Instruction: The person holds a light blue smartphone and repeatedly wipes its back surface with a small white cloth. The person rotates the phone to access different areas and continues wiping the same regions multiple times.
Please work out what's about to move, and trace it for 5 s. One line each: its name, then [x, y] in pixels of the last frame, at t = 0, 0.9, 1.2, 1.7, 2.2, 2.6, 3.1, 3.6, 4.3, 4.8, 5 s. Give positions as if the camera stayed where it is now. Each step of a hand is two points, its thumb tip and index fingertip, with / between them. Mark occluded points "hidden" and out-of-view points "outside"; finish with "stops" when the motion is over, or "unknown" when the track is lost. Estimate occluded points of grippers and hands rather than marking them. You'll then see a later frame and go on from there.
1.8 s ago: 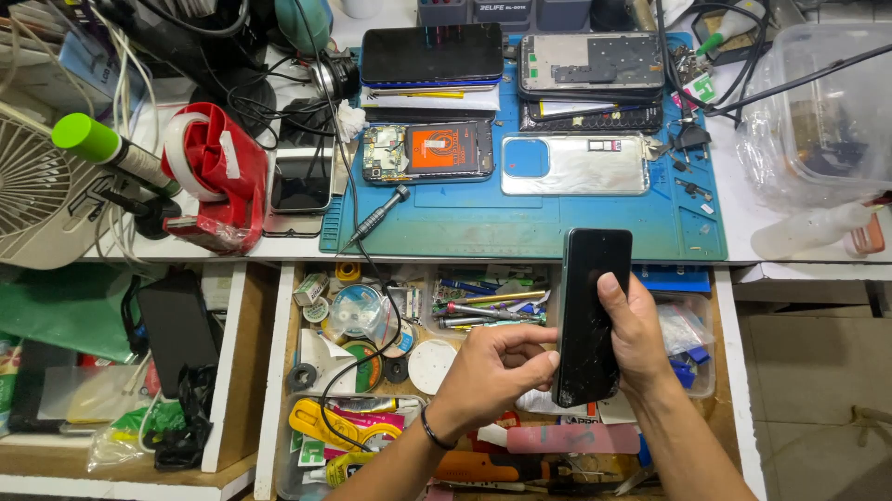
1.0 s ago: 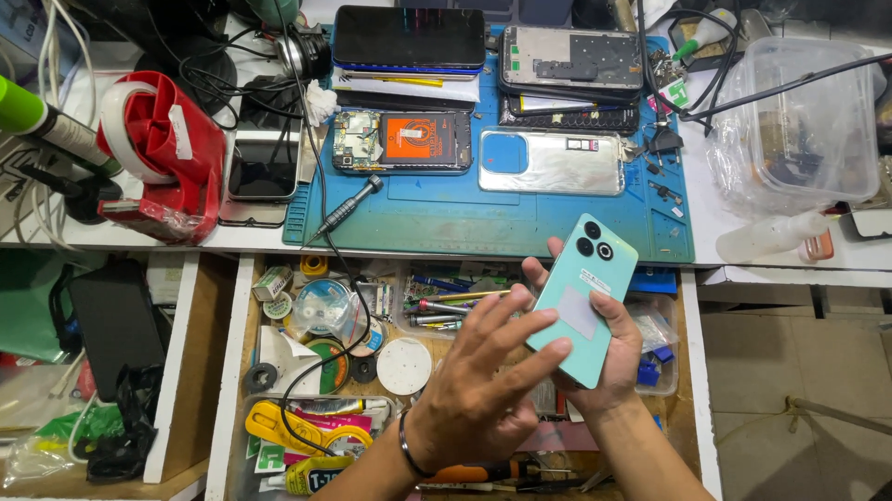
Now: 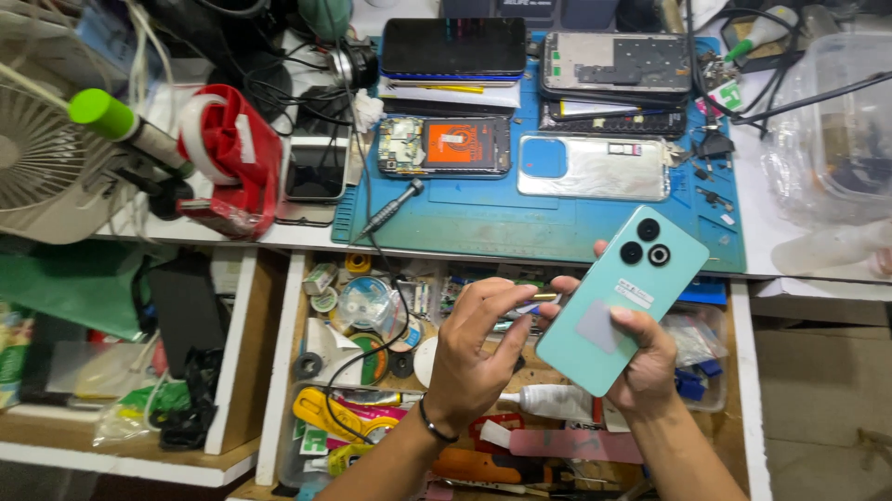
light blue smartphone: [622, 301] [690, 285] [679, 291] [665, 298] [654, 302] [662, 303] [680, 306] [648, 306] [617, 310] stops
black-handled pry tool: hidden [505, 378] [506, 342] [477, 300] [507, 336] [514, 340] [522, 360] [503, 326] stops
left hand: [529, 319]/[531, 288] [488, 380]/[482, 375] [518, 357]/[524, 332] [477, 300]/[488, 283] [543, 331]/[545, 311] [547, 328]/[552, 316] [563, 337]/[568, 321] [534, 321]/[541, 317] [524, 320]/[528, 316] [536, 324]/[540, 328] [536, 326]/[541, 328]
right hand: [615, 311]/[595, 249] [686, 302]/[672, 234] [678, 306]/[655, 234] [664, 313]/[639, 243] [653, 319]/[627, 247] [659, 323]/[633, 250] [670, 329]/[647, 259] [649, 321]/[612, 262] [625, 323]/[595, 277] [624, 317]/[576, 284] [623, 316]/[575, 284]

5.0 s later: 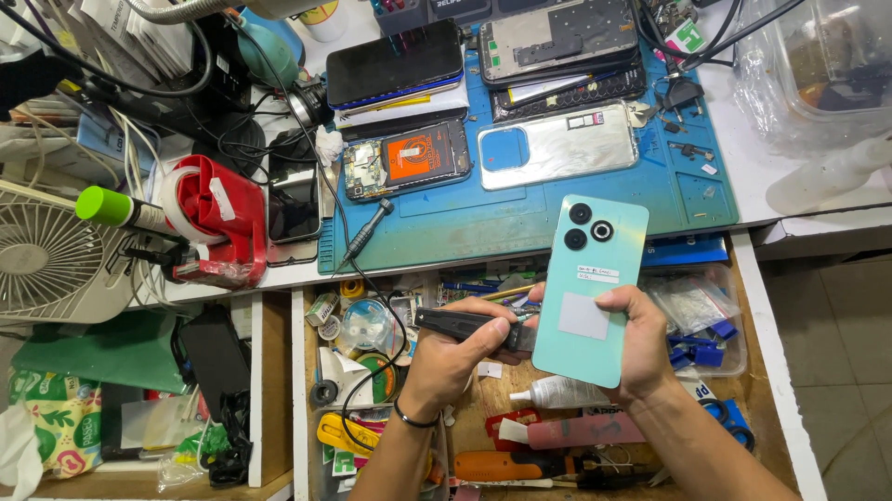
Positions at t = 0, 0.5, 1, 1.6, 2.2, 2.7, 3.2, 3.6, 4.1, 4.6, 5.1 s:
light blue smartphone: [591, 291] [600, 287] [594, 290] [595, 287] [660, 253] [659, 252] [654, 253] [610, 253] [609, 256] [629, 264] [605, 274]
black-handled pry tool: [471, 328] [471, 331] [469, 332] [470, 321] [529, 245] [527, 245] [523, 245] [500, 256] [491, 257] [492, 256] [480, 282]
small translucent squeeze bottle: [822, 182] [822, 182] [822, 182] [822, 182] [822, 182] [822, 182] [822, 182] [822, 182] [748, 266] [591, 442] [477, 378]
left hand: [506, 323]/[516, 323] [504, 326]/[514, 322] [508, 327]/[515, 327] [500, 325]/[514, 301] [353, 263]/[342, 239] [297, 260]/[309, 286] [306, 271]/[306, 307] outside [840, 178]/[860, 166] [628, 478]/[615, 376] [509, 375]/[487, 385]
right hand: [599, 296]/[552, 270] [611, 297]/[560, 263] [602, 299]/[556, 267] [605, 296]/[559, 260] [674, 267]/[655, 197] [669, 265]/[655, 202] [668, 263]/[644, 205] [621, 246]/[566, 252] [620, 272]/[559, 250] [632, 276]/[569, 251] [611, 286]/[574, 243]

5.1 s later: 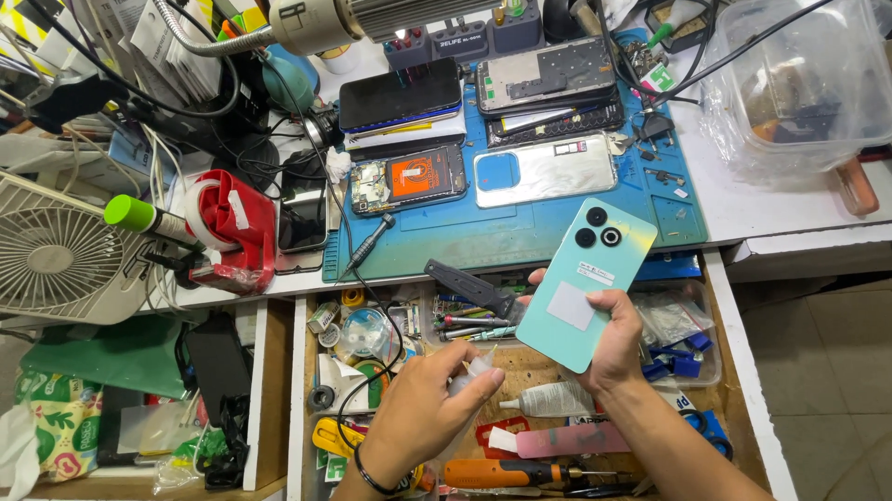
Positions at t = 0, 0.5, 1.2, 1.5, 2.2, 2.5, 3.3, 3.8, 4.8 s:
light blue smartphone: [587, 284] [587, 286] [598, 282] [612, 275] [607, 275] [592, 283] [582, 289] [594, 284] [599, 290]
black-handled pry tool: [472, 289] [471, 292] [481, 282] [498, 269] [495, 279] [478, 308] [482, 328] [487, 343] [512, 378]
small translucent squeeze bottle: [468, 379] [470, 376] [431, 344] [384, 245] [398, 237] stops
left hand: [497, 372]/[477, 383] [498, 369]/[475, 384] [434, 323]/[442, 310] [384, 231]/[368, 228] [436, 311]/[423, 303] [505, 305]/[519, 305] [515, 323]/[530, 318] [522, 335]/[535, 331] [557, 360]/[546, 337]
right hand: [591, 293]/[560, 256] [591, 295]/[556, 259] [604, 290]/[573, 252] [622, 285]/[598, 239] [627, 288]/[599, 235] [603, 293]/[560, 247] [592, 294]/[547, 269] [606, 292]/[561, 247] [608, 294]/[568, 244]

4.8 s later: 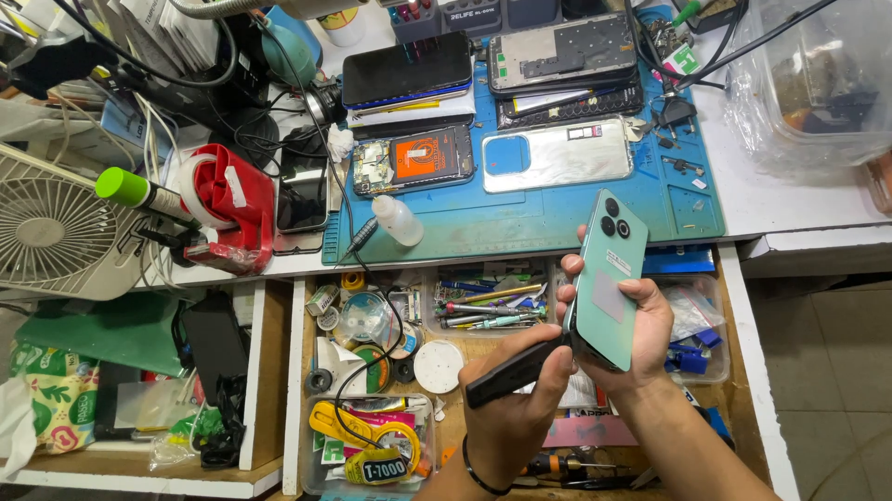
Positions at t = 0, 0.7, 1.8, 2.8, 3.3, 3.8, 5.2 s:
light blue smartphone: [609, 281] [630, 280] [630, 283] [639, 283] [632, 288] [638, 288] [573, 296]
black-handled pry tool: [516, 370] [522, 368] [540, 386] [514, 433] [478, 367] [526, 394] [537, 433]
left hand: [564, 353]/[553, 329] [565, 349]/[566, 336] [580, 364]/[575, 349] [544, 407]/[545, 393] [506, 347]/[505, 325] [562, 371]/[562, 357] [551, 357]/[567, 355]
right hand: [619, 286]/[579, 232] [645, 288]/[607, 230] [651, 289]/[610, 233] [654, 291]/[624, 231] [648, 299]/[605, 232] [647, 299]/[618, 234] [601, 272]/[522, 301]

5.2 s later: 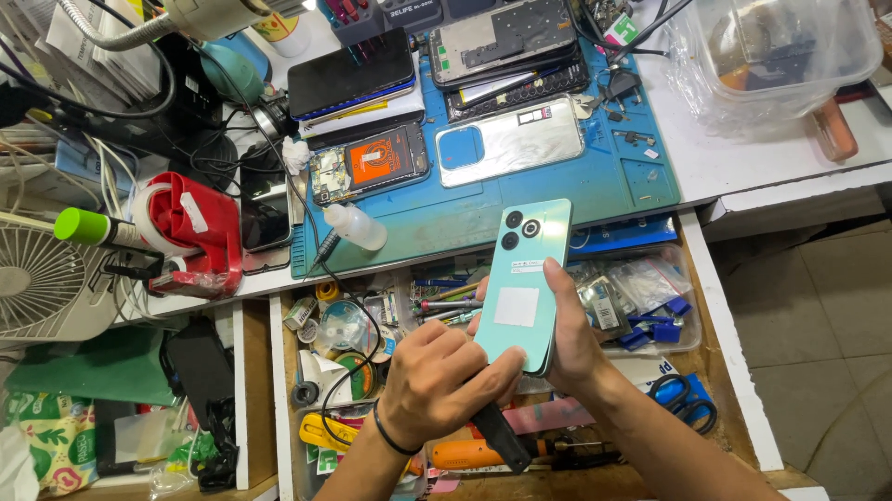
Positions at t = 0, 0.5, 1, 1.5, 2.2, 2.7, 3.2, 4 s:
light blue smartphone: [524, 287] [526, 286] [522, 288] [512, 293] [506, 288] [514, 287] [505, 288] [494, 300]
black-handled pry tool: [495, 429] [512, 408] [510, 402] [512, 419] [472, 391] [471, 388] [481, 383] [484, 411]
left hand: [505, 350]/[520, 348] [515, 359]/[520, 341] [515, 383]/[522, 331] [504, 374]/[505, 351] [469, 348]/[480, 330] [484, 361]/[489, 330] [495, 358]/[483, 313] [494, 365]/[491, 343]
right hand: [551, 259]/[481, 296] [570, 256]/[481, 292] [571, 262]/[481, 288] [572, 268]/[467, 302] [540, 279]/[477, 290] [538, 277]/[487, 290] [505, 319]/[466, 298] [500, 352]/[456, 311]

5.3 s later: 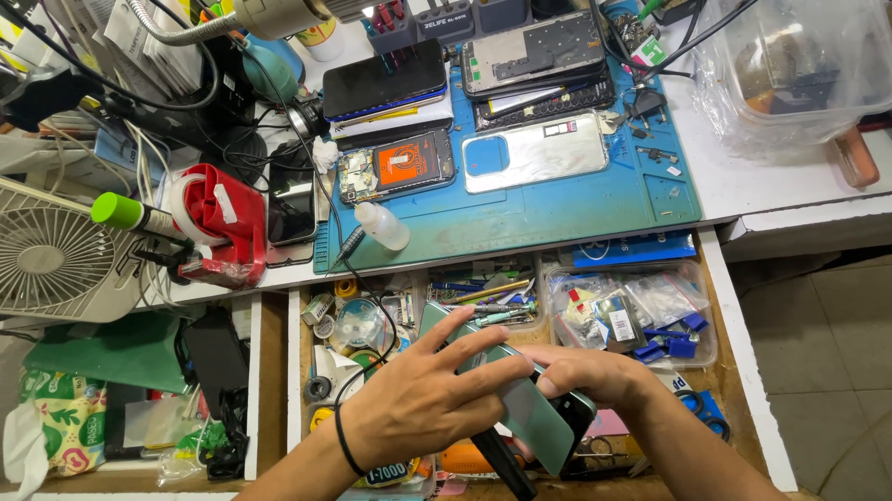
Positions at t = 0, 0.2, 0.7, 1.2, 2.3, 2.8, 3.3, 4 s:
light blue smartphone: [513, 390] [513, 389] [491, 288] [516, 276] [551, 325] stops
black-handled pry tool: [499, 459] [505, 456] [483, 315] [513, 283] [447, 307] [445, 301] [445, 299] [454, 305]
left hand: [499, 396]/[492, 403] [497, 386]/[486, 399] [505, 332]/[461, 303] [544, 291]/[492, 279] [476, 289]/[489, 277] [478, 289]/[485, 272] [474, 286]/[481, 267] [488, 291]/[500, 286]
right hand: [539, 387]/[465, 362] [537, 381]/[469, 378] [579, 292]/[566, 214] [546, 284]/[563, 228] [568, 261]/[573, 235] stops

